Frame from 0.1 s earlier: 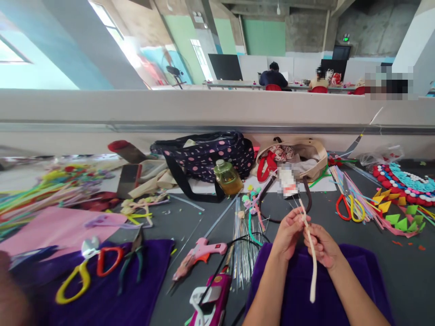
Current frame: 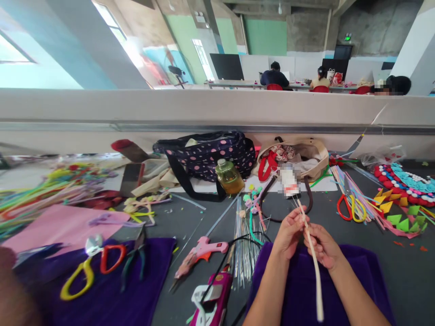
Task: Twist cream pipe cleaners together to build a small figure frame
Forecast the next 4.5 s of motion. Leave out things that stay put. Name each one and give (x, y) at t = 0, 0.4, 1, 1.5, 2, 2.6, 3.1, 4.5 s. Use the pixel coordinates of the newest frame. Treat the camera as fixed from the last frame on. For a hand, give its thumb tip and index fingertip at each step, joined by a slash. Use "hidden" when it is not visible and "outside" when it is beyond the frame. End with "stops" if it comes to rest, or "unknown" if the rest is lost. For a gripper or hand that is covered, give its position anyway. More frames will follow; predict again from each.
left hand: (307, 222)/(305, 208) (304, 218)/(298, 220) (304, 218)/(305, 212) (307, 223)/(308, 217) (306, 217)/(304, 216) (304, 215)/(308, 213) (306, 221)/(302, 220) (309, 217)/(306, 224)

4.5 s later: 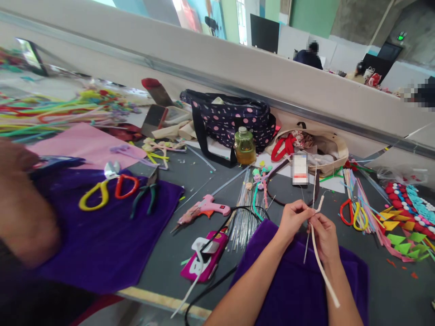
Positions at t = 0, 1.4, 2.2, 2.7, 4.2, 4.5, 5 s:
left hand: (317, 211)/(311, 217) (312, 206)/(308, 213) (314, 208)/(311, 214) (316, 212)/(319, 204) (316, 212)/(306, 211) (316, 211)/(307, 211) (316, 216)/(318, 203)
right hand: (310, 218)/(310, 223) (309, 220)/(307, 222) (310, 221)/(311, 225) (318, 223)/(319, 230) (307, 222)/(308, 225) (307, 220)/(308, 225) (314, 224)/(313, 230)

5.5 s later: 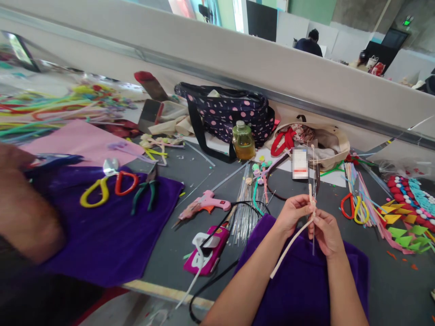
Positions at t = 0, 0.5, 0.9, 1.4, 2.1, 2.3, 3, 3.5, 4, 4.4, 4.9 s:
left hand: (316, 207)/(315, 204) (316, 205)/(314, 201) (317, 204)/(314, 207) (316, 206)/(312, 210) (317, 206)/(312, 209) (316, 207)/(321, 210) (317, 206)/(314, 212) (318, 207)/(313, 213) (317, 207)/(322, 210) (317, 208)/(313, 213) (318, 208)/(316, 210)

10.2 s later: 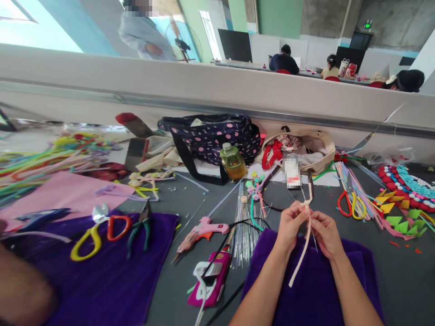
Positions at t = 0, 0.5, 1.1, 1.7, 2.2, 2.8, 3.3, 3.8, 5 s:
cream pipe cleaner and wire figure frame: (309, 212) (309, 211) (307, 213) (303, 214) (307, 218) (307, 219) (308, 218) (308, 220) (310, 222)
left hand: (311, 212)/(310, 215) (311, 209)/(311, 213) (309, 212)/(310, 217) (309, 215)/(305, 219) (309, 219)/(310, 220) (310, 218)/(307, 221) (310, 219)/(308, 223) (311, 217)/(309, 222) (312, 222)/(315, 224)
right hand: (310, 221)/(310, 222) (310, 219)/(309, 220) (309, 222)/(308, 224) (307, 223)/(304, 225) (308, 227)/(304, 227) (310, 226)/(308, 228) (310, 228)/(308, 230) (310, 228)/(310, 230) (311, 232)/(308, 234)

